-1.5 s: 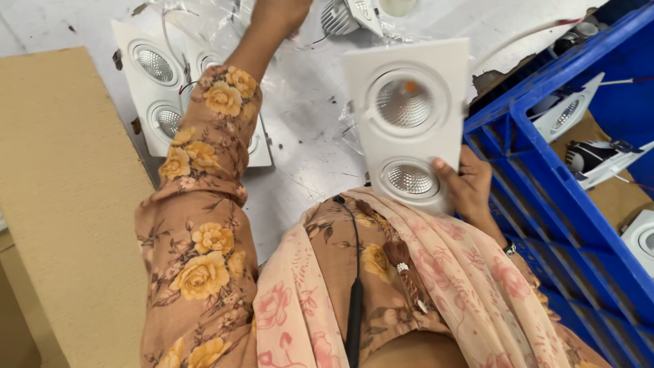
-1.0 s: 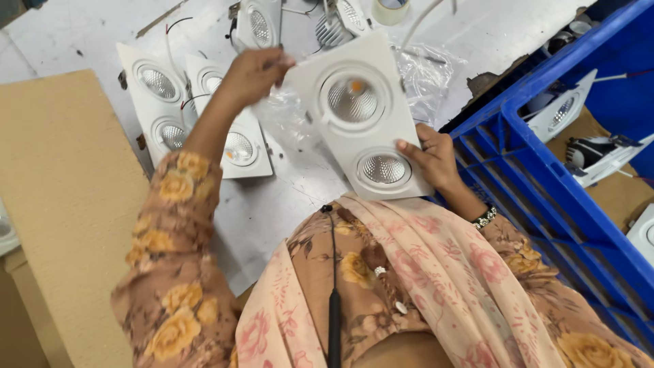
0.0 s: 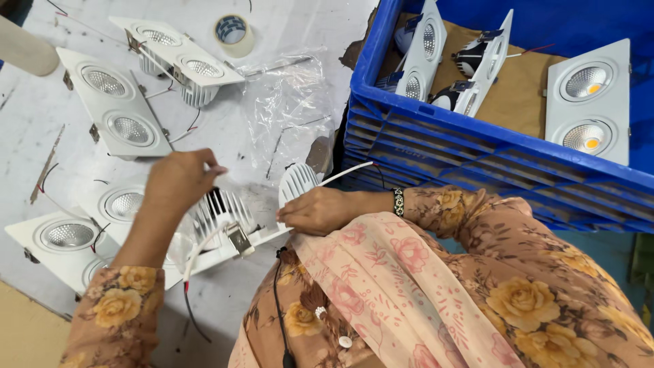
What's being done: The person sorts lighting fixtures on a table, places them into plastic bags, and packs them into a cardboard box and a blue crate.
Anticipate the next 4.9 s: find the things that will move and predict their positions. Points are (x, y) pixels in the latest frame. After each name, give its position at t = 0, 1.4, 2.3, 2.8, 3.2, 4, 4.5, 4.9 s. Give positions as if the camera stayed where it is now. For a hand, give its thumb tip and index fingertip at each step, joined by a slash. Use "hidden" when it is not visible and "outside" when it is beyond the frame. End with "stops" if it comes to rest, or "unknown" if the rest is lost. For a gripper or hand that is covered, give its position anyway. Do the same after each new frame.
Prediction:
white double spotlight fixture: (245, 233) (246, 147) (233, 198) (203, 197) (185, 189) (166, 186) (172, 196) (187, 188)
clear plastic bag: (194, 220) (223, 80) (224, 190) (194, 193) (178, 191) (164, 192) (171, 197) (192, 188)
left hand: (226, 166)/(213, 164) (194, 189)/(189, 185) (270, 247)/(244, 231) (237, 233)/(218, 228) (212, 216)/(191, 210) (212, 202)/(194, 197) (224, 211)/(208, 211) (234, 207)/(218, 205)
right hand: (296, 230)/(289, 222) (280, 141)/(272, 133) (251, 172)/(240, 159) (233, 155)/(218, 146) (220, 181)/(220, 180) (247, 160)/(256, 146) (259, 129)/(257, 134) (255, 161)/(233, 146)

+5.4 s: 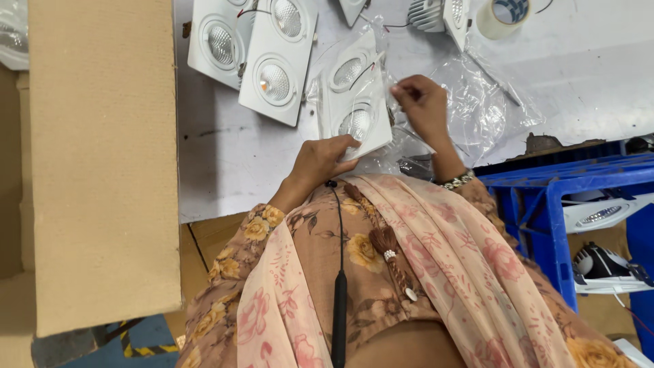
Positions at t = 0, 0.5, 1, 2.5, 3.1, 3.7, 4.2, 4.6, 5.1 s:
white double spotlight fixture: (354, 100) (363, 89) (363, 91) outside (22, 104) stops
clear plastic bag: (355, 100) (364, 97) (366, 93) outside (21, 106) stops
clear plastic bag: (478, 107) (478, 107) (478, 107) (478, 107) (478, 107) (478, 107) (478, 107) (478, 107) (441, 119)
large open cardboard box: (72, 164) (72, 164) (72, 164) outside outside outside outside (39, 161) (39, 161)
left hand: (356, 160)/(354, 142) (369, 149)/(362, 137) (361, 163)/(361, 160) (97, 235)/(73, 247) (97, 233)/(84, 239) (100, 236)/(76, 244) (117, 264)/(81, 266) (85, 236)/(48, 218) (309, 185)/(313, 154)
right hand: (391, 91)/(396, 92) (414, 153)/(419, 157) (425, 94)/(418, 100) outside (81, 68)/(94, 49) unknown

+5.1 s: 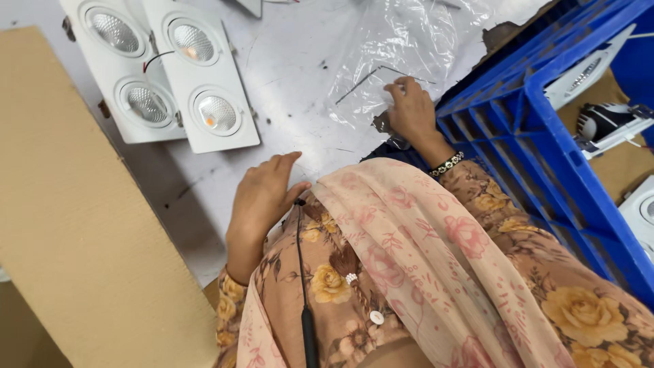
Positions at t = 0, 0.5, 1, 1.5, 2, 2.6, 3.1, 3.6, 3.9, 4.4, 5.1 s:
white double spotlight fixture: (204, 77) (204, 77) (216, 77) (240, 120) (279, 140) (271, 145) (260, 135) (258, 109) (271, 104) (273, 124) (294, 122)
clear plastic bag: (399, 51) (390, 62) (366, 61) (378, 47) (291, 28) (322, 47) (298, 41) (248, 12) outside (241, 20) (292, 39)
left hand: (309, 186)/(297, 155) (208, 113)/(184, 106) (207, 76)/(185, 74) (231, 140)/(223, 134) (266, 151)/(258, 137) (257, 154)/(248, 142) (245, 145)/(241, 138) (237, 127)/(235, 119) (249, 127)/(243, 119) (253, 145)/(247, 136) (269, 139)/(264, 124)
right hand: (389, 110)/(384, 88) (360, 126)/(359, 120) (338, 80)/(343, 80) (346, 65)/(349, 69) (280, 23)/(283, 23) (286, 23)/(287, 24) (287, 107)/(283, 103) (280, 120)/(273, 110) (313, 70)/(309, 58) (323, 104)/(324, 98) (249, 122)/(248, 120)

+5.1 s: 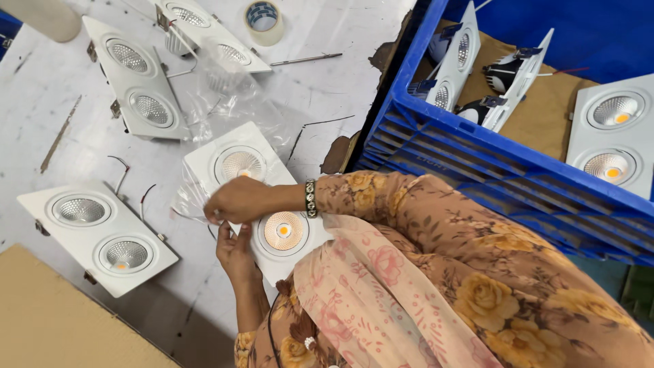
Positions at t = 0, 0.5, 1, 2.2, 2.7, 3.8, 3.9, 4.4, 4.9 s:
white double spotlight fixture: (260, 200) (257, 211) (258, 204) (286, 177) (288, 157) (283, 156) (287, 157) (302, 161) (299, 181)
clear plastic bag: (227, 138) (230, 159) (231, 150) (244, 126) (240, 90) (220, 70) (236, 85) (260, 133) (248, 150)
left hand: (246, 225)/(237, 215) (243, 232)/(238, 226) (233, 206)/(226, 204) (250, 193)/(246, 189) (261, 177)/(250, 172) (198, 155)/(199, 147) (214, 166)/(214, 161) (257, 195)/(257, 190) (272, 214)/(271, 212)
right hand: (221, 220)/(220, 219) (277, 210)/(268, 207) (272, 193)/(270, 190) (295, 156)/(288, 153) (295, 139)/(284, 135) (281, 129)/(270, 131) (287, 138)/(278, 143) (309, 147)/(304, 154) (301, 169)/(301, 178)

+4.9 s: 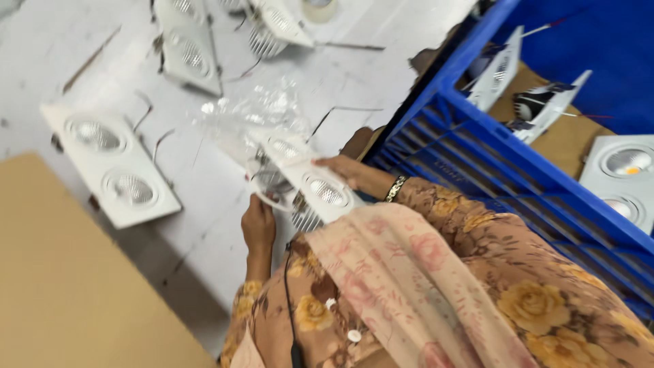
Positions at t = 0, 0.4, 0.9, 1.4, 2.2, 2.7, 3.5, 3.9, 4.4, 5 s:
white double spotlight fixture: (305, 172) (305, 170) (304, 157) (313, 162) (264, 179) (261, 180) (248, 188) (240, 191) (237, 184) (250, 168)
clear plastic bag: (261, 128) (267, 116) (256, 94) (269, 142) (262, 171) (258, 170) (243, 179) (235, 180) (233, 175) (242, 162)
left hand: (269, 199)/(269, 197) (258, 188)/(247, 187) (258, 161)/(250, 152) (281, 216)/(284, 205) (241, 229)/(236, 222) (264, 232)/(257, 226) (272, 261)/(262, 247) (274, 252)/(258, 234) (287, 237)/(263, 231) (292, 207)/(272, 203)
right hand: (309, 160)/(306, 169) (308, 155)/(306, 162) (308, 141)/(301, 150) (327, 144)/(319, 152) (329, 203)/(337, 196) (319, 200)/(317, 189) (304, 217)/(300, 209) (280, 227)/(277, 218) (276, 233)/(269, 228) (305, 201)/(295, 198)

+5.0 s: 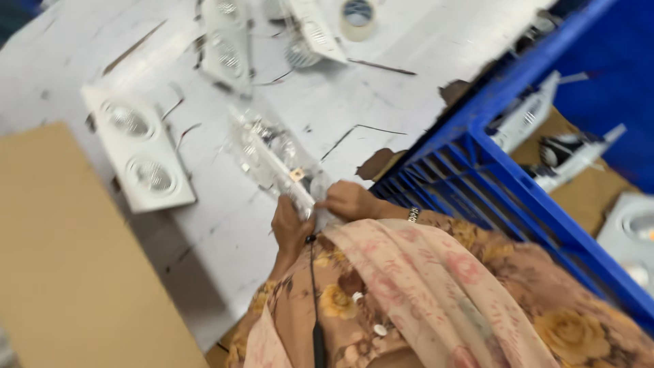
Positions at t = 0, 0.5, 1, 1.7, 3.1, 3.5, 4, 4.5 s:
white double spotlight fixture: (280, 166) (268, 146) (260, 147) (263, 145) (283, 152) (328, 141) (328, 142) (334, 145)
clear plastic bag: (274, 158) (267, 136) (267, 143) (274, 138) (278, 145) (319, 134) (321, 136) (326, 137)
left hand: (312, 209)/(294, 202) (295, 182)/(272, 178) (278, 158)/(253, 152) (292, 163)/(267, 156) (279, 216)/(275, 219) (304, 198)/(295, 194) (273, 166)/(263, 157) (262, 158)/(257, 161)
right hand: (327, 205)/(318, 201) (307, 132)/(309, 119) (295, 191)/(297, 197) (314, 195)/(323, 209) (288, 151)/(293, 153) (346, 140)/(341, 141) (346, 146)/(342, 150) (349, 152)/(344, 162)

